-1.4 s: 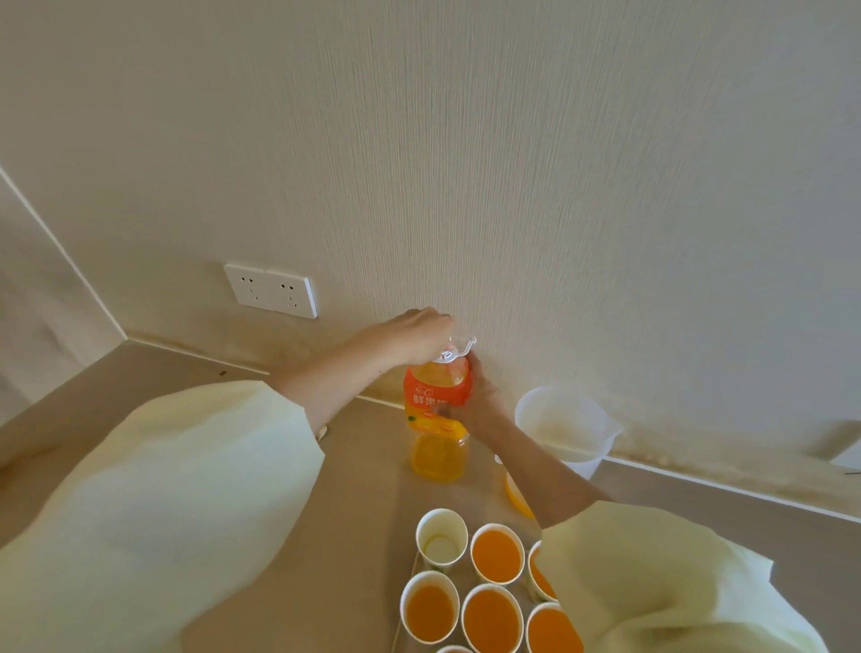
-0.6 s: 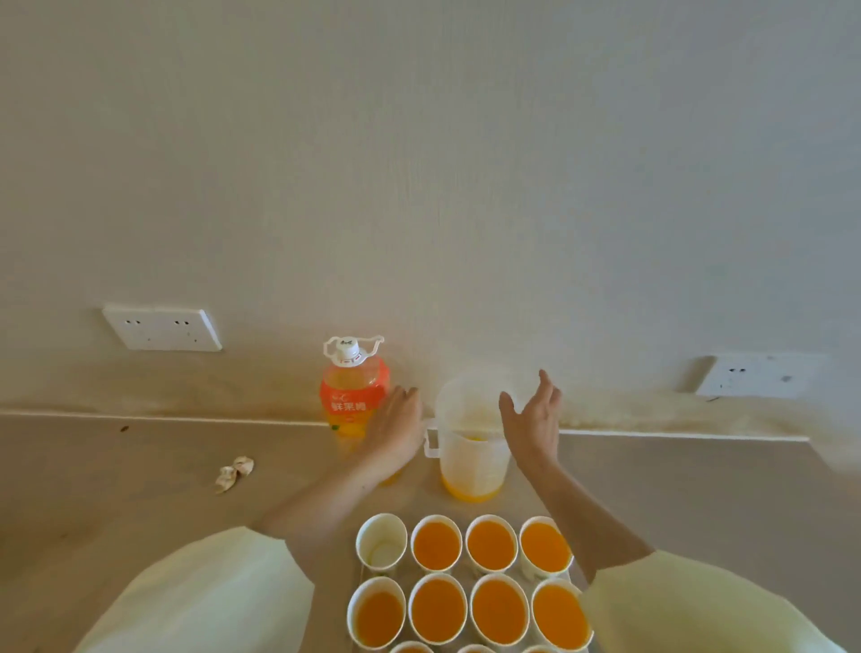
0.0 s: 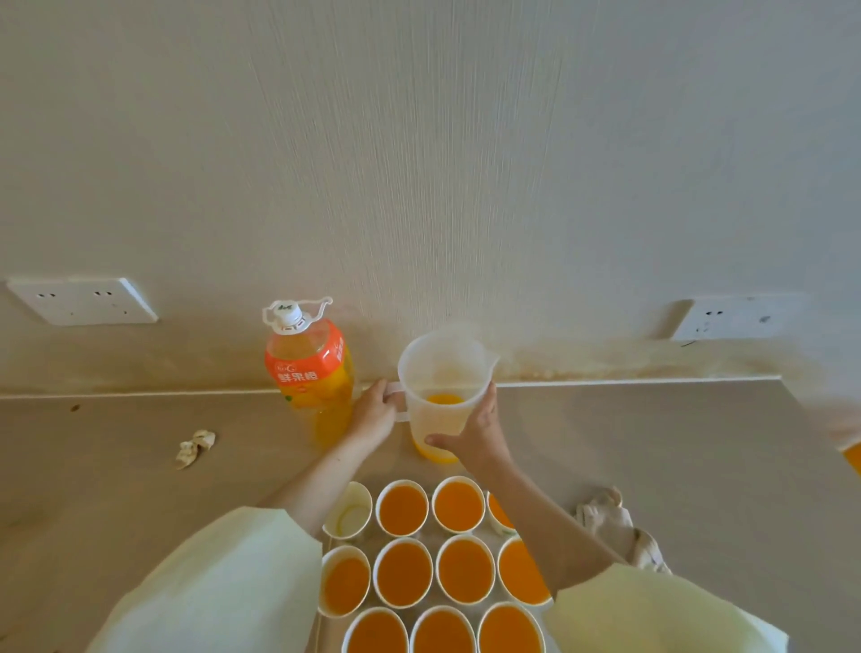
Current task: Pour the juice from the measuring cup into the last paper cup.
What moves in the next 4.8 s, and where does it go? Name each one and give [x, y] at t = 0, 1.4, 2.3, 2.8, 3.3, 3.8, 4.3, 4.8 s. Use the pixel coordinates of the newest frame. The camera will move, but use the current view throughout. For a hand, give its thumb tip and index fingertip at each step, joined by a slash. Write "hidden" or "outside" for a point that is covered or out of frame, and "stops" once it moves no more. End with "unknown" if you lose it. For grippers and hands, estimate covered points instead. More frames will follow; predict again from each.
translucent plastic measuring cup: [444, 397] [223, 515] [225, 577] [222, 576] [220, 575] stops
left hand: [391, 392]/[397, 395] [179, 457]/[128, 515] [235, 513]/[179, 546] [248, 512]/[184, 537] [260, 507]/[197, 530] [267, 504]/[204, 524] stops
right hand: [422, 447]/[483, 376] [250, 518]/[302, 450] [297, 533]/[296, 542] [304, 540]/[288, 544] [309, 544]/[294, 545] stops

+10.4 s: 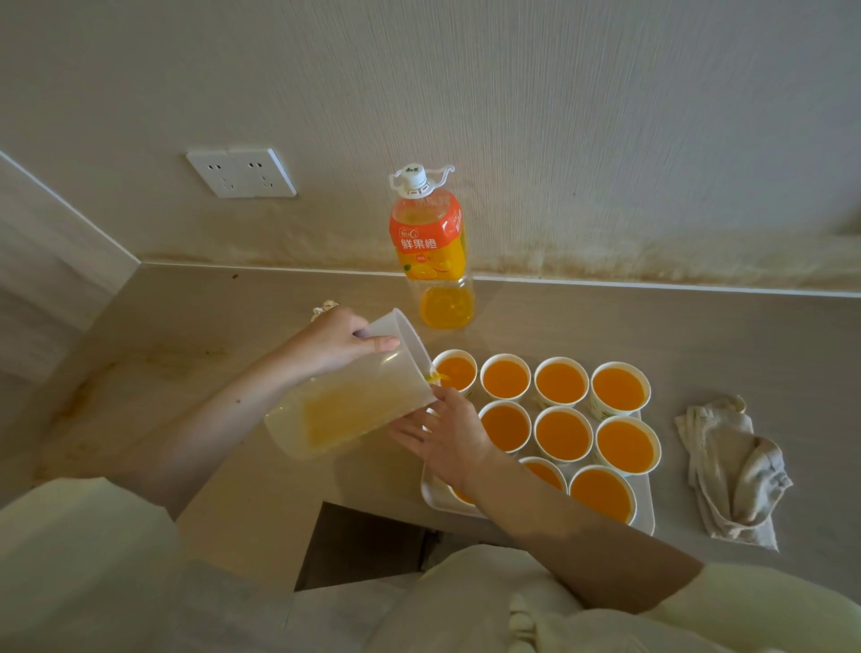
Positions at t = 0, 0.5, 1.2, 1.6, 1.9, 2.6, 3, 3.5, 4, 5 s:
translucent plastic measuring cup: [355, 388] [355, 387] [358, 384] [364, 399] [348, 418] [340, 439] [340, 439] [342, 438] [343, 434] [344, 431]
left hand: [398, 340]/[349, 338] [399, 340]/[351, 340] [389, 339]/[341, 345] [359, 362]/[328, 383] [355, 389]/[308, 408] [366, 402]/[318, 413] [371, 402]/[319, 409] [384, 401]/[334, 405] [388, 396]/[337, 401] [395, 393]/[345, 396]
right hand: [424, 386]/[406, 389] [425, 385]/[406, 387] [427, 379]/[409, 382] [417, 391]/[404, 394] [395, 432]/[383, 427] [407, 448]/[390, 446] [408, 448]/[390, 446] [412, 450]/[396, 448] stops

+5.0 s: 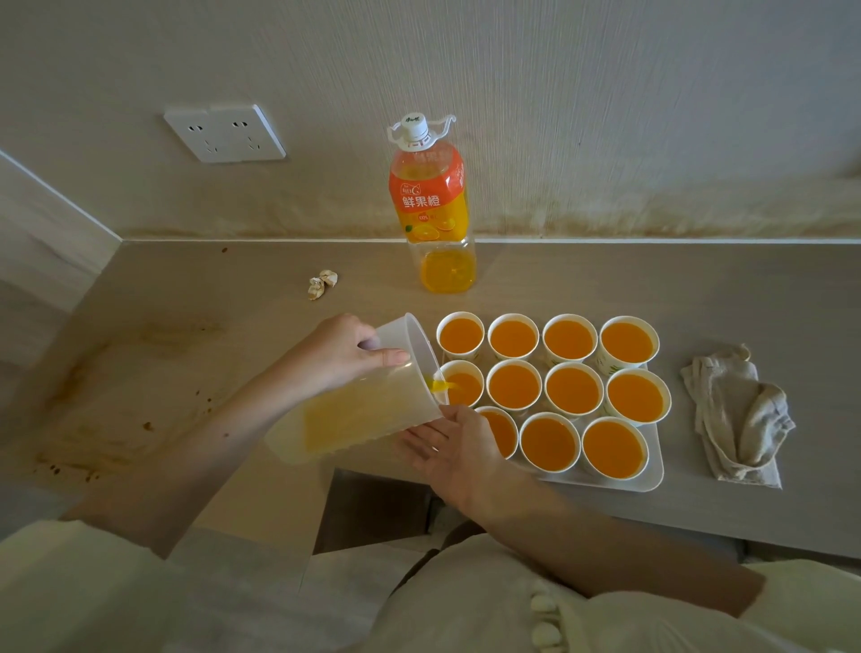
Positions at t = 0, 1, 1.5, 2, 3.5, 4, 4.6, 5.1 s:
translucent plastic measuring cup: [358, 393] [357, 392] [355, 392] [354, 389] [354, 388] [358, 392] [380, 381] [418, 373]
left hand: [408, 353]/[358, 357] [411, 353]/[359, 356] [410, 353]/[356, 355] [408, 351]/[356, 353] [412, 351]/[358, 351] [391, 354]/[344, 363] [392, 343]/[347, 360] [467, 332]/[414, 335]
right hand: [433, 409]/[415, 407] [435, 408]/[415, 407] [432, 407]/[411, 407] [430, 407]/[410, 405] [430, 405]/[410, 405] [425, 405]/[412, 406] [467, 387]/[444, 390] [503, 396]/[478, 396]

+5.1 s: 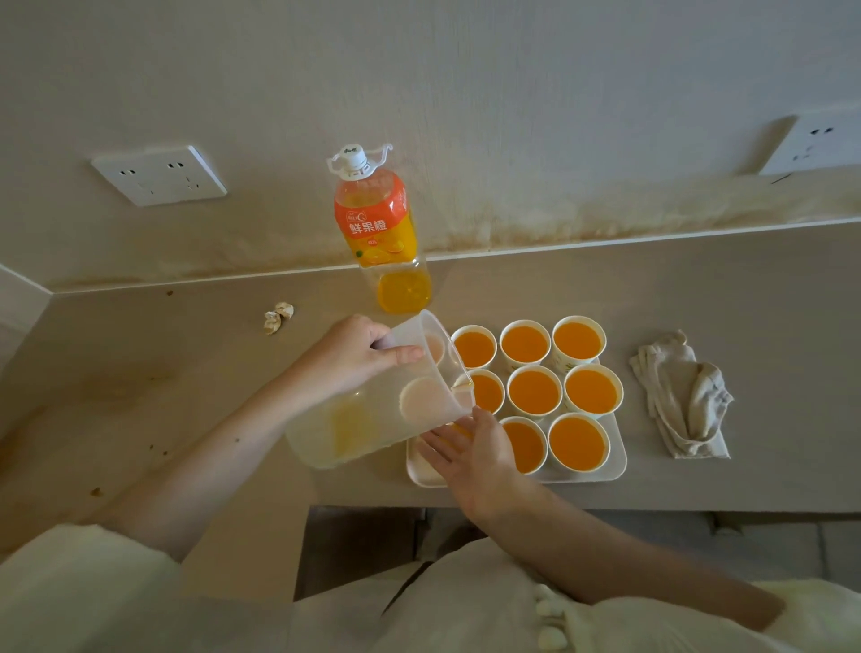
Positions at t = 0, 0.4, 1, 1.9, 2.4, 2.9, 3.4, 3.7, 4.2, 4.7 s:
translucent plastic measuring cup: [381, 394] [389, 391] [391, 392] [380, 394] [385, 363] [397, 351] [395, 348] [395, 346] [395, 346] [386, 356]
left hand: [424, 349]/[372, 357] [444, 348]/[392, 347] [454, 348]/[406, 351] [414, 349]/[366, 357] [421, 314]/[372, 324] [442, 305]/[399, 308] [446, 303]/[403, 302] [448, 302]/[406, 302] [449, 302]/[406, 298] [418, 307]/[370, 314]
right hand: [467, 407]/[444, 410] [472, 411]/[447, 414] [467, 416]/[446, 415] [458, 403]/[440, 405] [463, 365]/[440, 372] [475, 362]/[447, 368] [469, 363]/[445, 365] [466, 363]/[448, 366] stops

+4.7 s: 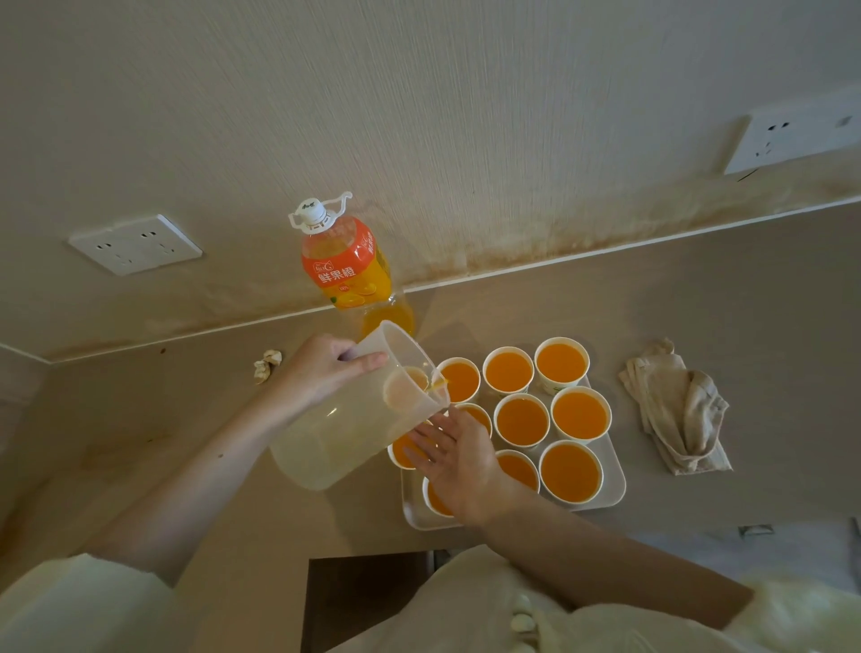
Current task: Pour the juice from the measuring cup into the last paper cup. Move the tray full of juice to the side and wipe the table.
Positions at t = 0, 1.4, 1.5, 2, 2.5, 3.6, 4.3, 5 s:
translucent plastic measuring cup: [361, 408] [317, 419] [317, 420] [317, 414] [370, 292] [474, 263] [474, 274] [474, 274]
left hand: [388, 355]/[340, 368] [353, 363]/[306, 378] [351, 363]/[305, 378] [309, 356]/[271, 386] [303, 236]/[303, 289] [421, 260]/[430, 268] [412, 272]/[400, 267] [588, 327]/[583, 320]
right hand: [439, 406]/[420, 406] [392, 426]/[375, 421] [393, 424]/[375, 418] [397, 399]/[383, 399] [437, 259]/[420, 261] [492, 248]/[519, 239] [564, 272]/[576, 266] [668, 401]/[660, 383]

